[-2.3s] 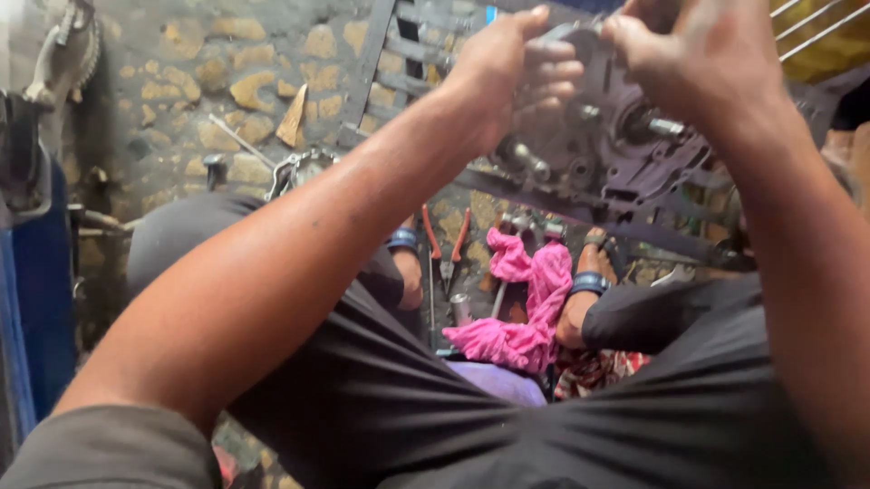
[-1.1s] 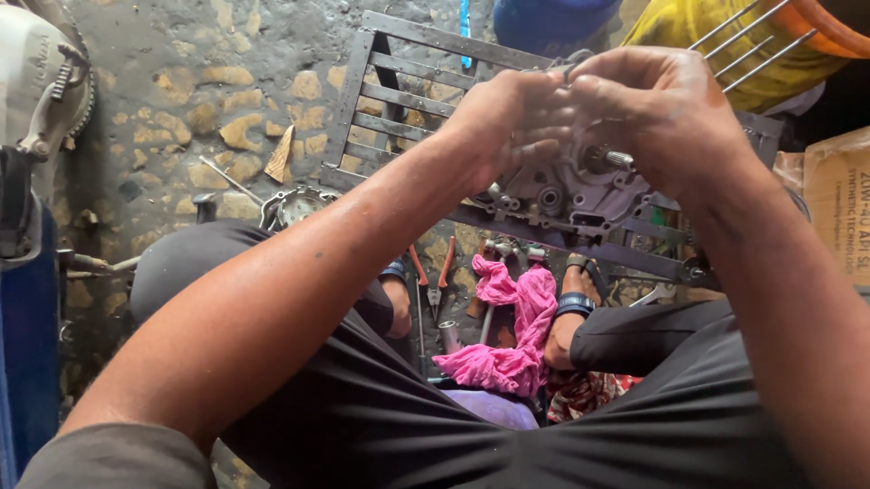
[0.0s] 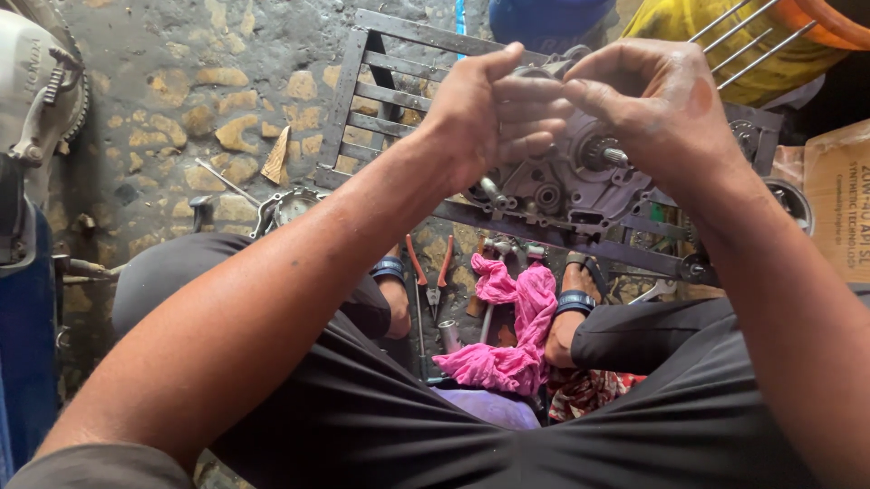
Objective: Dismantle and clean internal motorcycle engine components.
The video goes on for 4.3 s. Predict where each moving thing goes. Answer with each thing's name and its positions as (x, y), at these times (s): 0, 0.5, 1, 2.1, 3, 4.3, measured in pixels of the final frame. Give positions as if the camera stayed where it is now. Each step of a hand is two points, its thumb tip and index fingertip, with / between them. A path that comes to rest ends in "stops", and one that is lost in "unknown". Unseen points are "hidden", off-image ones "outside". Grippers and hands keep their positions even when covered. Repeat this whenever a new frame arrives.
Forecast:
left hand: (515, 47)/(560, 87) (452, 31)/(496, 65) (461, 33)/(512, 69) (468, 33)/(518, 73) (475, 33)/(537, 86) (530, 78)/(542, 87)
right hand: (575, 88)/(570, 81) (552, 95)/(544, 92) (551, 93)/(543, 93) (543, 96)/(557, 98) (550, 75)/(552, 68) (545, 79)/(542, 73)

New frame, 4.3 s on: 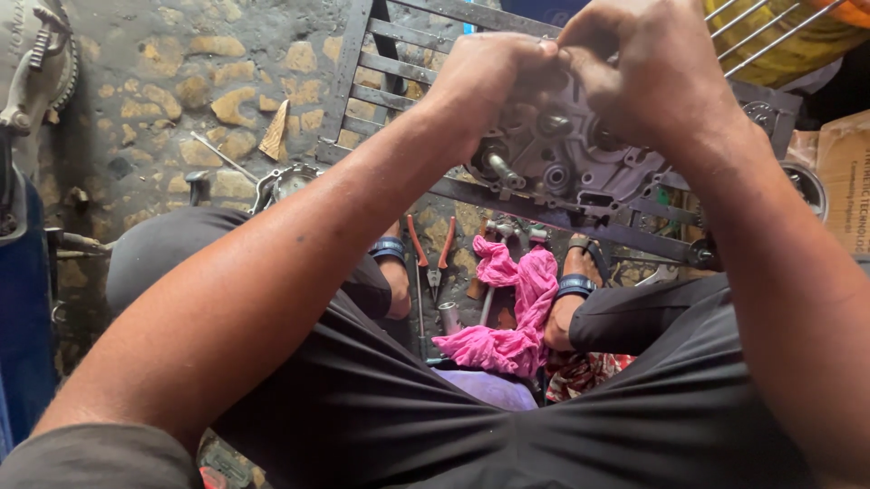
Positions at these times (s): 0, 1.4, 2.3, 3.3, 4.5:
left hand: (550, 49)/(562, 59) (521, 13)/(537, 43) outside/(528, 24) (542, 6)/(560, 24) outside/(522, 13)
right hand: (567, 50)/(564, 44) (549, 77)/(568, 60) (554, 49)/(557, 37) (564, 19)/(561, 10) (553, 80)/(550, 82)

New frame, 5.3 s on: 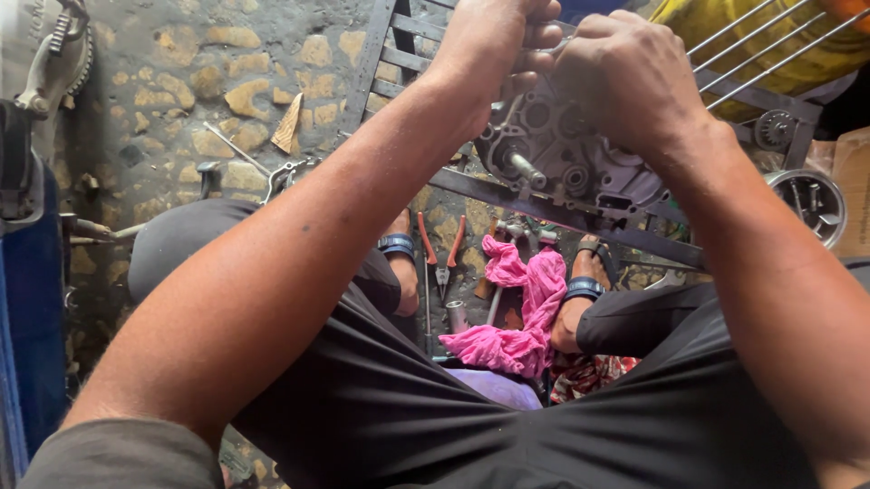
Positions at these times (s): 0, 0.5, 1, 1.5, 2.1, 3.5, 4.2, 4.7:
pink cleaning rag: (523, 319) (523, 319) (523, 319) (506, 326) (578, 332) (629, 216) (693, 122) (658, 139)
gear shift shaft with flat lever arm: hidden hidden hidden hidden outside outside (740, 259) (647, 266)
left hand: outside/(557, 17) outside/(555, 20) (548, 78)/(528, 47) (543, 83)/(522, 61) (633, 150)/(633, 117) (655, 173)/(702, 102) (679, 99)/(686, 119) (646, 51)/(658, 74)
right hand: (563, 71)/(579, 78) (563, 73)/(570, 77) (583, 80)/(609, 78) (526, 317)/(530, 310) (614, 294)/(594, 268) outside (710, 235)/(753, 252) (754, 232)/(703, 263)

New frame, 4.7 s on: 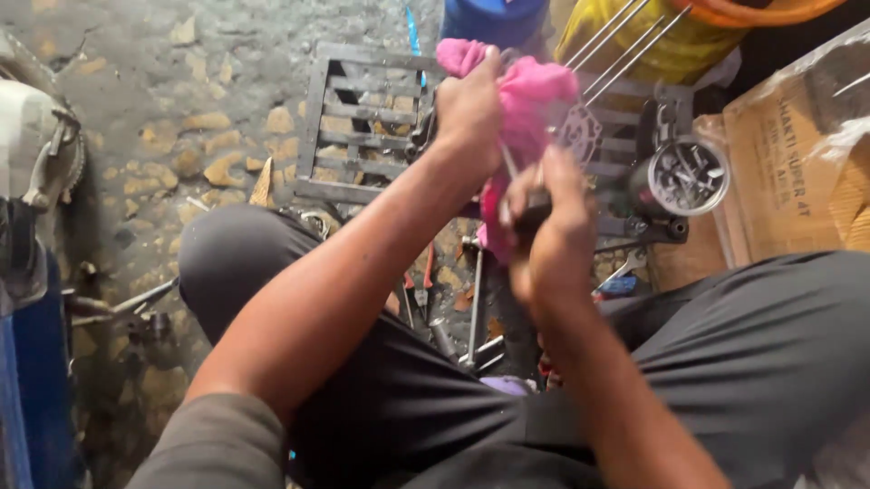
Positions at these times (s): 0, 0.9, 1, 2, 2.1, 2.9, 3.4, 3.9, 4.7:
pink cleaning rag: (523, 109) (508, 162) (529, 147) (563, 171) (538, 164) (564, 153) (561, 170) (523, 140) (573, 182)
gear shift shaft with flat lever arm: (527, 204) (732, 229) (778, 209) (610, 222) (677, 193) (612, 210) (598, 232) (634, 211) (591, 216)
left hand: (489, 45)/(509, 61) outside/(507, 60) (538, 22)/(537, 90) (571, 118)/(589, 128) (484, 76)/(508, 94) (567, 96)/(579, 74) (613, 145)/(601, 153) (546, 81)/(550, 88) (613, 152)/(599, 136)
right hand: (566, 147)/(546, 182) (772, 187)/(695, 214) (708, 170)/(685, 183) (591, 226)/(590, 221) (636, 217)/(633, 213) (594, 232)/(588, 236) (591, 248)/(606, 248) (612, 247)/(606, 247) (594, 232)/(577, 208)

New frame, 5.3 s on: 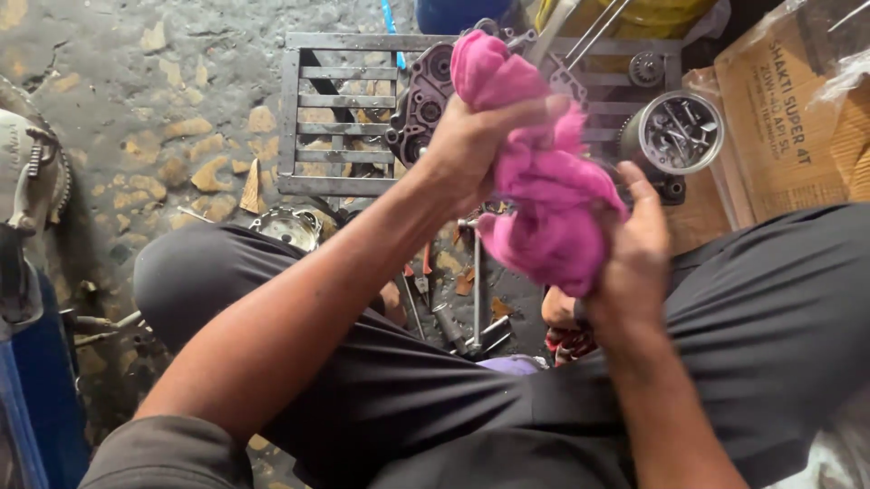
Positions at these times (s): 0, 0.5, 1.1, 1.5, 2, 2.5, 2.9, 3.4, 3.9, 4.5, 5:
pink cleaning rag: (537, 177) (550, 183) (542, 226) (563, 205) (595, 208) (527, 183) (552, 223) (494, 302) (450, 292) stops
gear shift shaft with flat lever arm: (578, 190) (588, 177) (569, 206) (555, 144) (551, 153) (549, 131) (589, 235) (717, 273) (541, 166) (517, 146) (505, 142)
left hand: (541, 101)/(542, 88) (552, 134)/(555, 115) (575, 130)/(579, 138) (545, 95)/(546, 94) (536, 67)/(531, 76) (514, 24)/(514, 48) (616, 176)/(582, 175) (566, 402)/(571, 329) (465, 70)/(457, 60) (462, 76)/(471, 49) (453, 76)/(453, 73)
right hand: (604, 208)/(647, 159) (553, 202)/(570, 178) (555, 237)/(576, 232) (631, 239)/(625, 220) (659, 200)/(666, 187) (582, 293)/(582, 266) (642, 208)/(566, 215) (797, 220)/(696, 275) (546, 122)/(529, 178) (506, 109)/(492, 159) (491, 182)/(514, 171)

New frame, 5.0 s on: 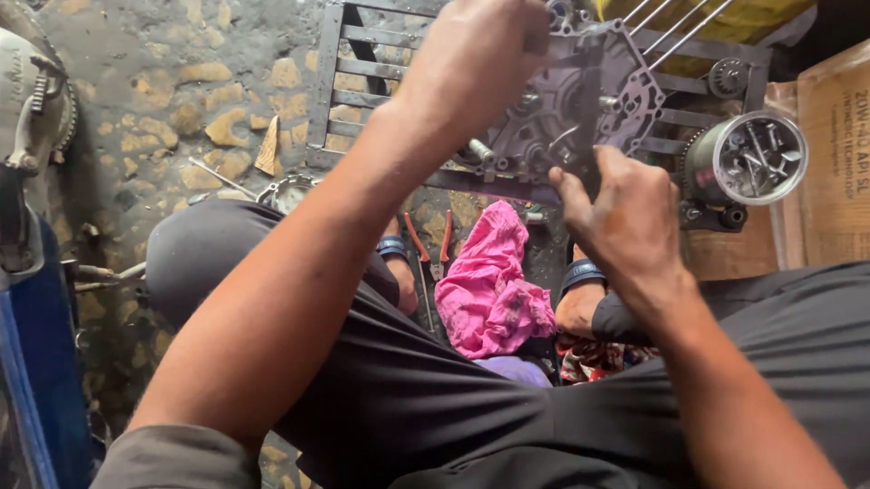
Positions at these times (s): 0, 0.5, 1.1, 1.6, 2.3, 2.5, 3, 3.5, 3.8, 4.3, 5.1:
gear shift shaft with flat lever arm: (578, 136) (553, 132) (558, 132) (554, 138) (544, 132) (537, 134) (537, 134) (547, 131) (540, 136) (531, 120) (548, 109)
left hand: (532, 53)/(532, 50) (531, 43)/(533, 46) (513, 36)/(516, 32) (504, 48)/(502, 38) (498, 37)/(499, 30) (485, 51)/(489, 51) (481, 50)/(481, 50) (502, 36)/(503, 38) (486, 54)/(486, 53) (494, 57)/(495, 62) (502, 54)/(503, 35)
right hand: (552, 179)/(579, 169) (525, 169)/(564, 176) (533, 171)/(573, 177) (531, 171)/(572, 163) (622, 155)/(582, 165) (684, 216)/(610, 207) (552, 137)/(575, 159) (519, 167)/(547, 163) (693, 237)/(627, 231) (593, 113)/(565, 143) (530, 141)/(556, 124)

